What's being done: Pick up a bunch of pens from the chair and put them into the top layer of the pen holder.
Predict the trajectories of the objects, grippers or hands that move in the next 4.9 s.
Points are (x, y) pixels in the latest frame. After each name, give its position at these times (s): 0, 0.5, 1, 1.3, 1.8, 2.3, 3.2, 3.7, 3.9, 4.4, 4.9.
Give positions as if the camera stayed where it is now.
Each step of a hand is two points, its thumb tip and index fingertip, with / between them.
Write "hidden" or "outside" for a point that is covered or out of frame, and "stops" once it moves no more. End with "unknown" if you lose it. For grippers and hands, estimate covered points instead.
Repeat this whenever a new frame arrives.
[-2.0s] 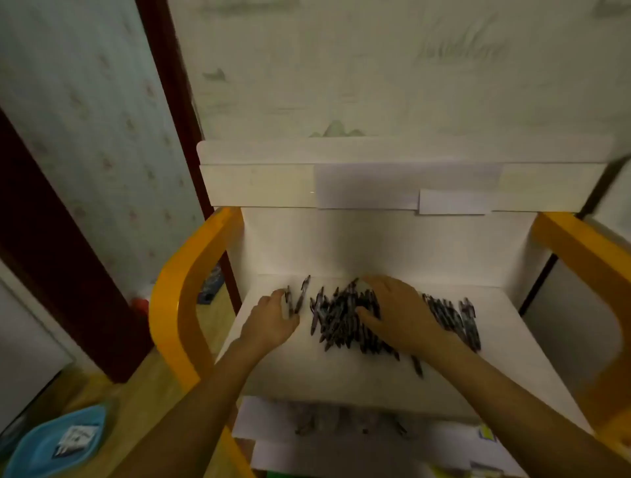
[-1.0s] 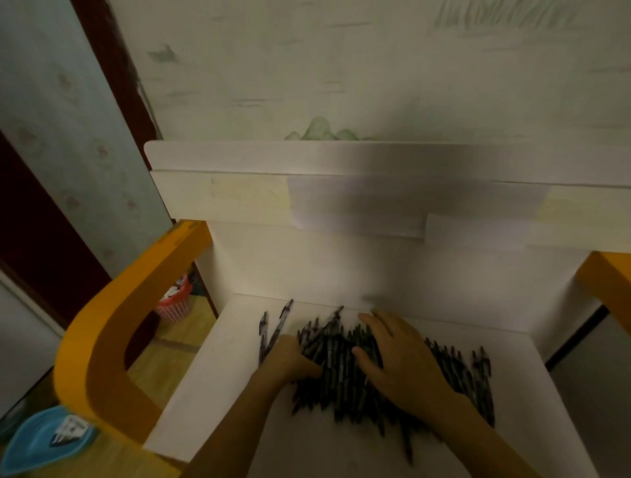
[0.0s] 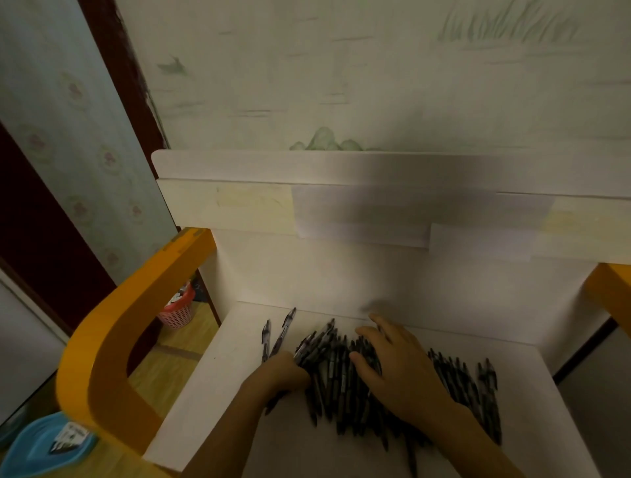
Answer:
bunch of black pens: (299, 365) (281, 372) (263, 377) (266, 379) (272, 386) (467, 320) hidden outside outside outside outside
left hand: (304, 380)/(300, 376) (291, 389)/(281, 385) (278, 390)/(272, 384) (279, 400)/(273, 390) (283, 408)/(281, 394) (506, 354)/(486, 366) unknown
right hand: (353, 351)/(356, 326) (345, 350)/(348, 325) (333, 352)/(342, 321) (336, 361)/(346, 325) (345, 369)/(361, 334) (561, 396)/(589, 318) unknown

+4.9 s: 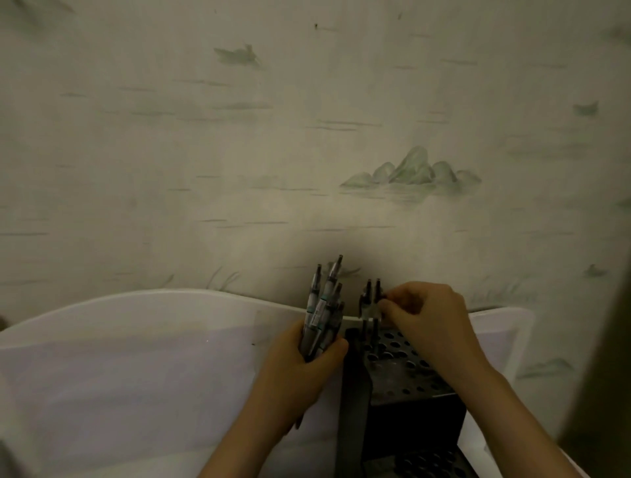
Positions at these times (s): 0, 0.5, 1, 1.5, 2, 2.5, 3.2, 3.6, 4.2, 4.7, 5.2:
bunch of black pens: (318, 327) (336, 336) (352, 338) (341, 335) (338, 332) (348, 333) (358, 340) (358, 332) (357, 332) (364, 333) (357, 330)
black click pen: hidden hidden (374, 334) (419, 278) (391, 308) (396, 306) stops
black click pen: hidden hidden hidden hidden hidden hidden (441, 278) (424, 293) (412, 306) stops
black click pen: hidden hidden hidden hidden hidden hidden hidden hidden hidden (395, 317) (455, 280)
left hand: (343, 338)/(338, 339) (363, 350)/(362, 340) (385, 359)/(376, 350) (365, 344)/(359, 358) (363, 342)/(353, 357) (372, 343)/(364, 357) (378, 345)/(371, 364) (375, 336)/(362, 357) (376, 338)/(364, 358) (390, 343)/(380, 358) (373, 325)/(373, 348)
right hand: (382, 297)/(382, 294) (380, 320)/(379, 313) (397, 318)/(388, 314) (437, 259)/(434, 256) (398, 294)/(398, 293) (415, 299)/(415, 288) (464, 266)/(459, 263) (435, 274)/(433, 270) (421, 301)/(423, 284) (419, 308)/(407, 291) (467, 266)/(471, 255)

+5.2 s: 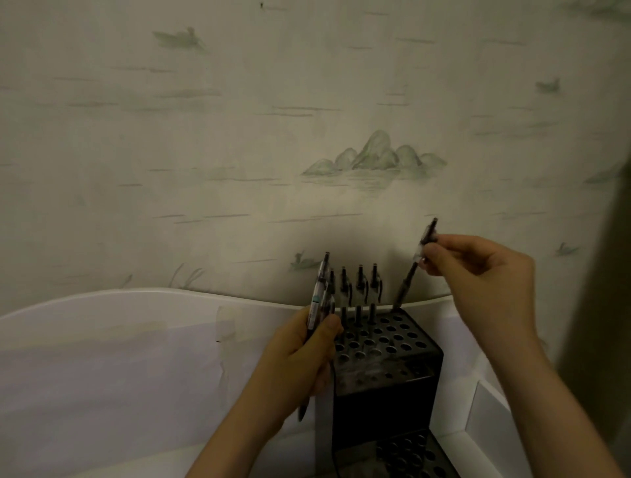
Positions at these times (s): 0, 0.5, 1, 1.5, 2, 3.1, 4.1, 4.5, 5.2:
bunch of black pens: (317, 320) (313, 321) (326, 319) (329, 313) (327, 311) hidden hidden hidden hidden
black click pen: (415, 264) (385, 293) stops
black click pen: hidden hidden hidden (382, 280) (416, 266) (402, 289) stops
black click pen: hidden hidden hidden hidden hidden (328, 319) (346, 283) (334, 308) (337, 313)
left hand: (333, 315)/(334, 338) (331, 318)/(331, 341) (332, 322)/(354, 340) (337, 320)/(355, 330) (334, 318)/(354, 326) (335, 331)/(347, 343) (305, 347)/(302, 306) (307, 350)/(303, 308) (237, 393)/(225, 338)
right hand: (426, 249)/(430, 238) (390, 285)/(388, 283) (376, 293)/(376, 284) (402, 269)/(398, 262) (428, 248)/(428, 243) (343, 297)/(345, 292) (347, 265)/(351, 247) (330, 302)/(335, 286) (246, 379)/(250, 325)

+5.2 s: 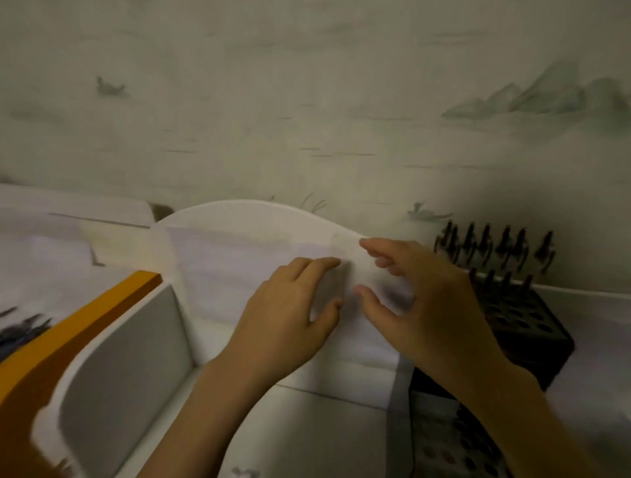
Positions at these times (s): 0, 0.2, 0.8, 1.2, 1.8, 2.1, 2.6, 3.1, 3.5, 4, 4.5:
left hand: (337, 299)/(336, 255) (265, 331)/(257, 277) outside outside outside outside outside outside outside outside outside
right hand: (347, 286)/(358, 246) (275, 348)/(282, 289) outside outside outside outside outside/(3, 314) outside/(5, 323) outside/(6, 325) outside/(6, 325) outside/(5, 323)

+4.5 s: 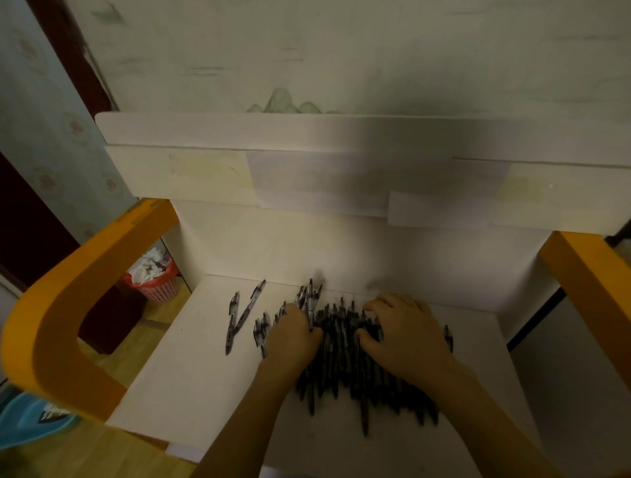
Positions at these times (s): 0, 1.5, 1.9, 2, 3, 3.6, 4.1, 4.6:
bunch of black pens: (306, 330) (344, 267) (458, 238) (559, 233) hidden outside outside outside
left hand: (316, 325)/(301, 317) (358, 286)/(355, 280) (499, 253)/(495, 245) (592, 250)/(583, 241) unknown
right hand: (359, 328)/(364, 308) (407, 285)/(422, 253) (623, 289)/outside outside unknown

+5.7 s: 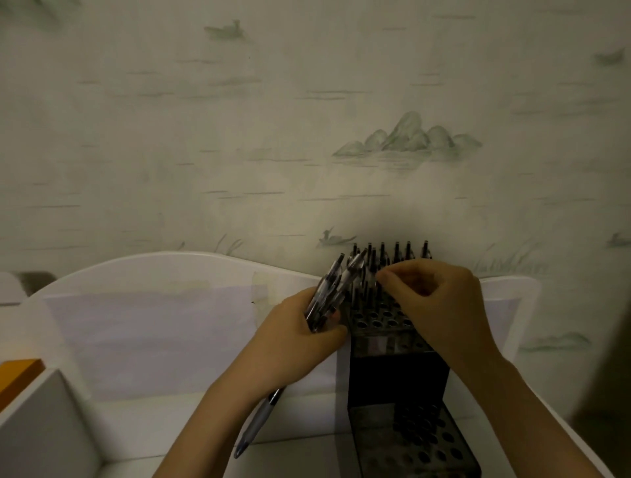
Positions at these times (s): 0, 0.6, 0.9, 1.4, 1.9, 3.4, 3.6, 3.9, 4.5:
bunch of black pens: (320, 307) (332, 318) (331, 310) (327, 312) (336, 314) (331, 303) (329, 295) stops
black click pen: hidden (406, 256) (416, 250) (393, 278) (392, 277) hidden hidden hidden hidden
black click pen: hidden hidden hidden hidden hidden (433, 236) (416, 252) (413, 255) (400, 274)
left hand: (342, 323)/(335, 323) (355, 329)/(343, 335) (351, 320)/(344, 323) (346, 323)/(340, 328) (357, 325)/(349, 327) (361, 299)/(358, 305) (359, 290)/(356, 295) stops
right hand: (377, 277)/(378, 271) (430, 247)/(423, 239) (425, 239)/(426, 231) (392, 267)/(394, 264) (392, 264)/(395, 277) (449, 214)/(447, 209) (424, 228)/(423, 222) (418, 228)/(417, 223) (399, 254)/(400, 249)

